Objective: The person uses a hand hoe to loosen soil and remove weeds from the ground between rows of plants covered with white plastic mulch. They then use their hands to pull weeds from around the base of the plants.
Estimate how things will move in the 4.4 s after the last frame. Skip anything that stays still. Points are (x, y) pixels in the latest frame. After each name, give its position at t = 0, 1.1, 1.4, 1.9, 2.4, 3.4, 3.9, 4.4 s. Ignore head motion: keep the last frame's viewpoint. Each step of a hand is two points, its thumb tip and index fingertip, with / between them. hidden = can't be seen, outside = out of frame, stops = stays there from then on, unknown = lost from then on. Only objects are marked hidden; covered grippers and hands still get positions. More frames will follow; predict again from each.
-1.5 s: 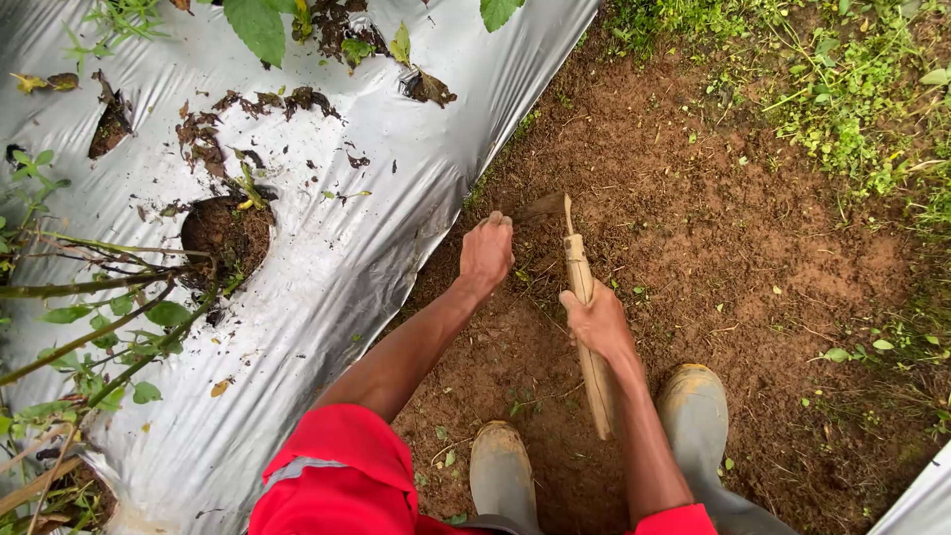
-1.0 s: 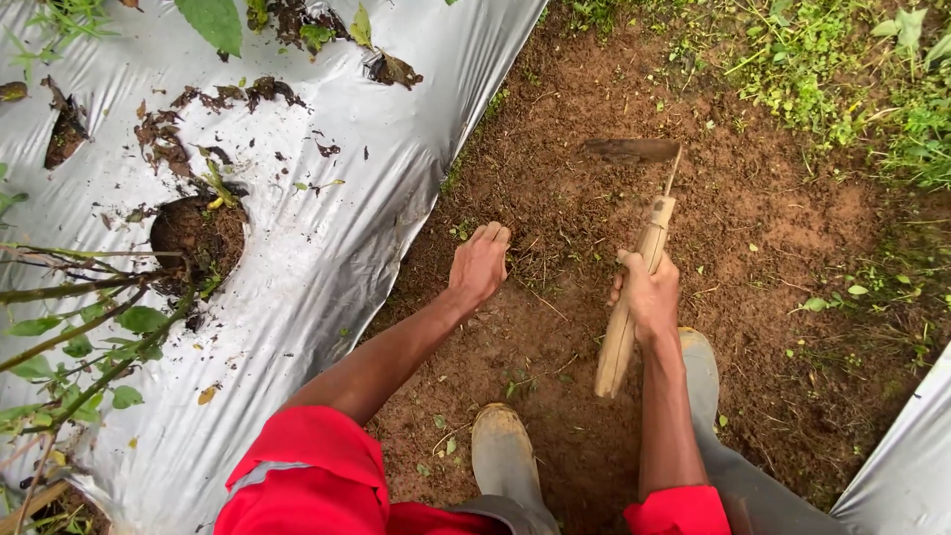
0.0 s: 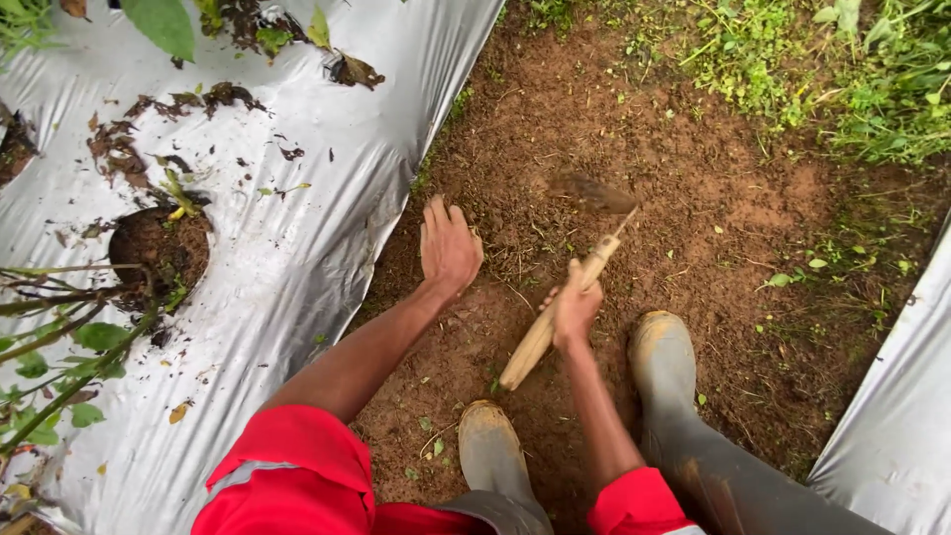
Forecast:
hand hoe with wooden handle: (593, 265) (581, 260) (556, 300) (634, 293) (620, 289) (540, 309) (538, 299) (555, 267)
left hand: (468, 238)/(456, 219) (532, 292)/(491, 217) (550, 286)/(500, 214) (583, 266)/(551, 198) (549, 263)/(544, 236) (543, 286)/(513, 216) (536, 264)/(509, 211) (539, 269)/(496, 191)
right hand: (574, 260)/(568, 272) (574, 255)/(564, 268) (547, 302)/(540, 314) (623, 291)/(614, 296) (610, 283)/(601, 289) (529, 308)/(521, 320) (528, 302)/(517, 315) (542, 271)/(540, 286)

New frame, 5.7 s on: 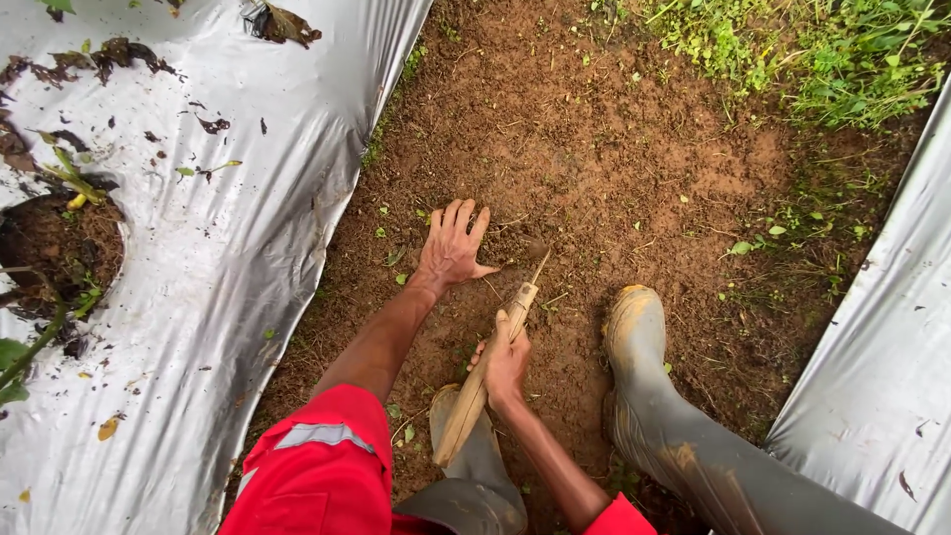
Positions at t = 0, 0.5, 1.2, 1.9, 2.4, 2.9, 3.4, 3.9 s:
hand hoe with wooden handle: (516, 312) (518, 288) (819, 215) hidden hidden hidden hidden hidden
clump of soil and weed scraps: (502, 245) (502, 224) (768, 34) hidden hidden hidden outside outside
left hand: (496, 274)/(486, 212) (486, 242)/(471, 184) (646, 164)/(626, 29) unknown
right hand: (504, 312)/(495, 327) (506, 293)/(492, 310) (818, 219)/(733, 268) unknown

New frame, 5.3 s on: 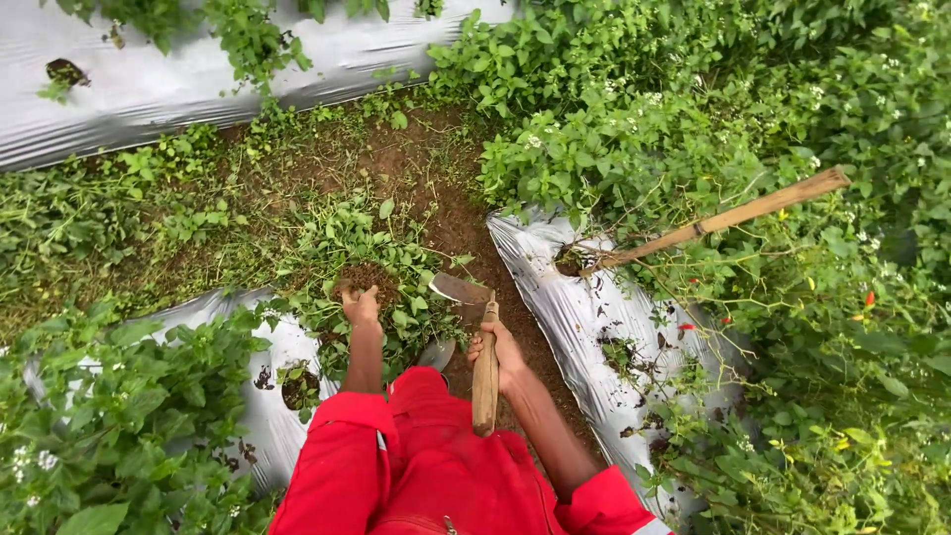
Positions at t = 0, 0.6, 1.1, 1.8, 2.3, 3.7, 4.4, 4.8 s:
hand hoe with wooden handle: (489, 325) (500, 332) (526, 372) outside outside outside outside outside
left hand: (376, 282)/(345, 287) (394, 282)/(400, 298) (510, 346)/(504, 342) (578, 503)/(574, 509) outside (522, 534)/(521, 532) outside (536, 523)/(535, 521)
right hand: (481, 325)/(478, 334) (491, 333)/(484, 344) (513, 368)/(507, 374) outside outside outside/(500, 529) outside outside

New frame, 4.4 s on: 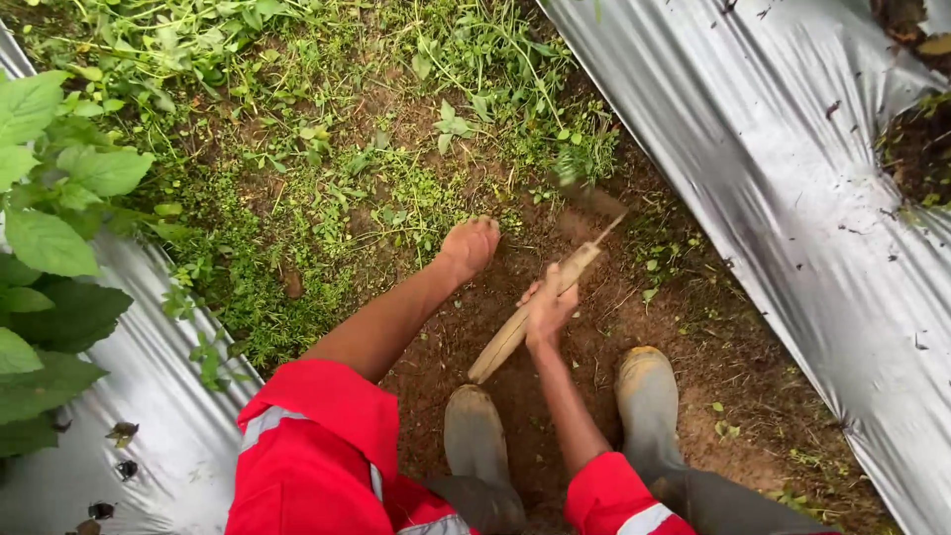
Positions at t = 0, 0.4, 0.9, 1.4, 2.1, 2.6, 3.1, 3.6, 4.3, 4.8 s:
hand hoe with wooden handle: (569, 267) (558, 281) (531, 291) (545, 297) (578, 294) (546, 286) (546, 301) (551, 285) (494, 281) (512, 297)
left hand: (492, 239)/(493, 230) (466, 266)/(464, 262) (469, 258)/(476, 249) (478, 236)/(489, 221) (471, 249)/(481, 238) (460, 241)/(472, 223) (460, 240)/(476, 222) (449, 256)/(470, 233) (422, 237)/(438, 209) (428, 235)/(441, 208)
right hand: (554, 262)/(549, 268) (541, 270)/(534, 277) (514, 285)/(511, 293) (528, 295)/(524, 300) (555, 282)/(554, 286) (524, 280)/(521, 283) (546, 295)/(519, 299) (541, 272)/(530, 283) (480, 282)/(475, 293) (495, 291)/(489, 300)

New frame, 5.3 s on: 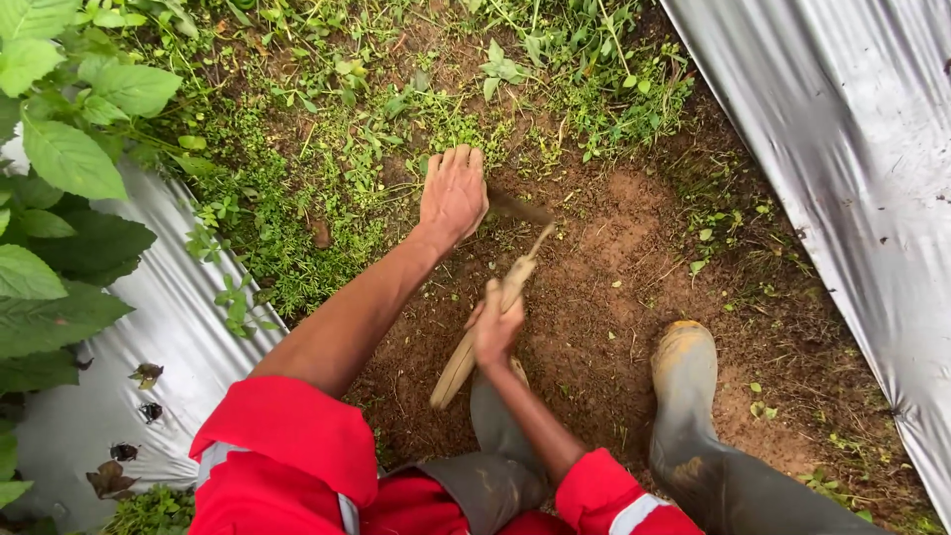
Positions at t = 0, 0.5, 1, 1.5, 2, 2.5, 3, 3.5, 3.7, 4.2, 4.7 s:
hand hoe with wooden handle: (513, 282) (474, 301) (541, 251) (512, 283) (498, 264) (450, 305) (522, 245) (552, 240) (497, 273) (485, 279) (479, 266)
left hand: (468, 185)/(477, 160) (459, 193)/(463, 180) (487, 193)/(473, 182) (439, 225)/(420, 239) (433, 227)/(442, 214) (432, 215)/(429, 199) (437, 202)/(431, 210) (429, 205)/(429, 191) (425, 200)/(426, 182) (419, 196)/(421, 174) (422, 207)/(420, 187)
right hand: (496, 279)/(489, 286) (458, 311)/(455, 320) (523, 260)/(522, 270) (496, 278)/(489, 293) (480, 258)/(476, 272) (431, 306)/(427, 319) (513, 231)/(530, 213) (542, 225)/(530, 237) (482, 264)/(475, 279) (470, 272)/(464, 286) (463, 263)/(458, 275)

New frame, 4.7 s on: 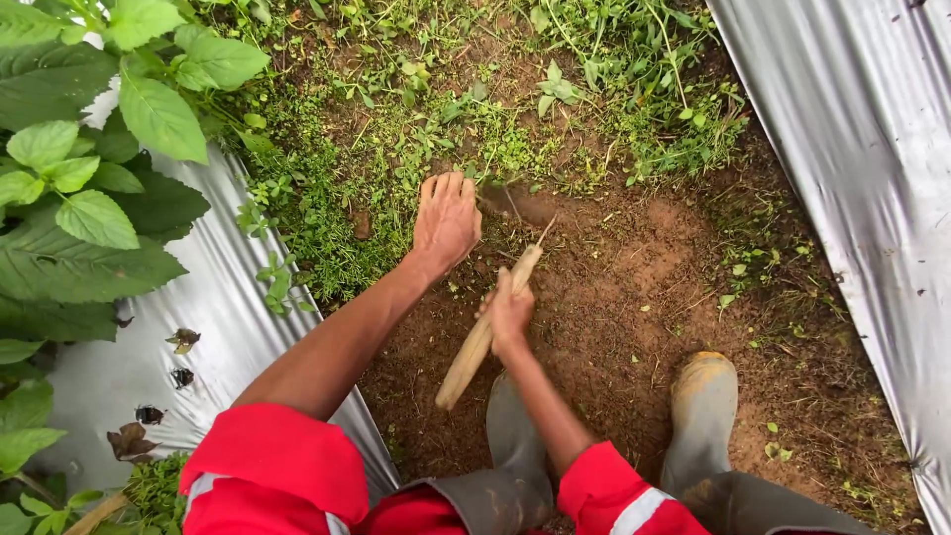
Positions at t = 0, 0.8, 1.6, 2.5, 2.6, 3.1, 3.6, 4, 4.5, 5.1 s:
hand hoe with wooden handle: (519, 273) (610, 254) (488, 319) (475, 294) (480, 281) (531, 270) (477, 310) (577, 237) (577, 239) (489, 254)
left hand: (467, 210)/(467, 191) (473, 220)/(472, 198) (460, 221)/(461, 197) (458, 229)/(445, 207) (464, 224)/(455, 209) (470, 222)/(457, 217) (424, 261)/(421, 256) (519, 274)/(508, 243) (461, 300)/(462, 290) (389, 240)/(374, 231)
right hand: (503, 269)/(496, 280) (596, 238)/(583, 246) (470, 317)/(464, 328) (458, 302)/(459, 314) (464, 289)/(465, 300) (513, 279)/(516, 292) (460, 314)/(461, 325) (559, 231)/(556, 250) (561, 237)/(559, 255) (470, 260)/(469, 263)

